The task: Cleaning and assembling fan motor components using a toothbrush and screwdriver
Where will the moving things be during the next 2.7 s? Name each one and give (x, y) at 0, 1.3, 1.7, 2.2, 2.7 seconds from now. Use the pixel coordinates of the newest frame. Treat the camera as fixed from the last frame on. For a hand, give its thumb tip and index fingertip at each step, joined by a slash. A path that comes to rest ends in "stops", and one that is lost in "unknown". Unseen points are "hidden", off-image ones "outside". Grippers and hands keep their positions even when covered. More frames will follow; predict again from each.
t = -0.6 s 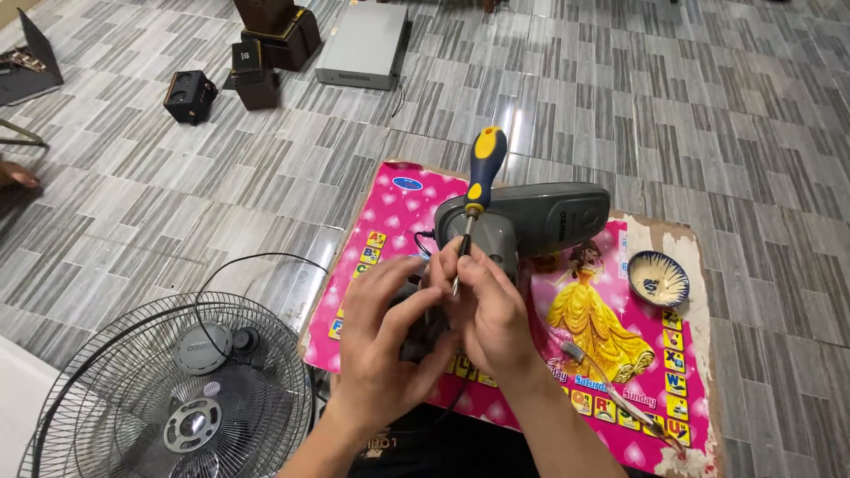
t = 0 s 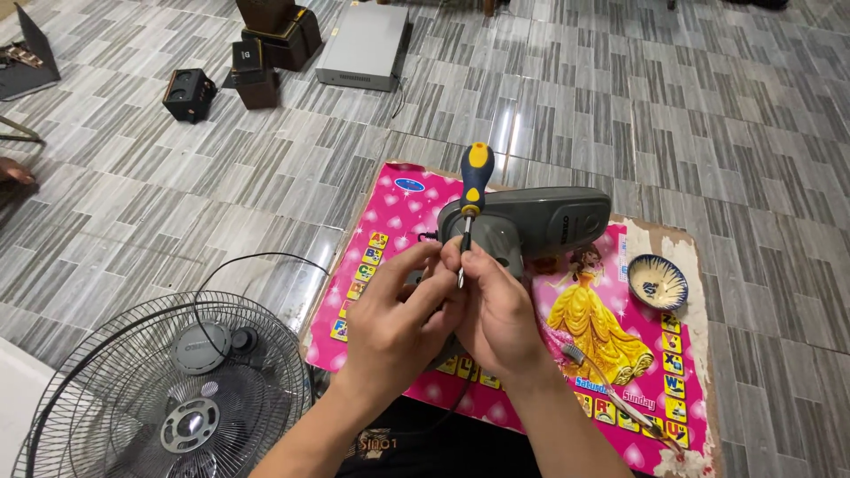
blue and yellow screwdriver: (473, 197) (567, 273) (573, 284) (572, 230) (525, 257)
left hand: (452, 288)/(454, 270) (443, 280)/(447, 275) (440, 278)/(445, 272) (452, 288)/(460, 266) (427, 290)/(457, 255)
right hand: (465, 258)/(451, 267) (467, 278)/(463, 282) (461, 280)/(448, 282) (468, 282)/(461, 290) (450, 309)/(451, 316)

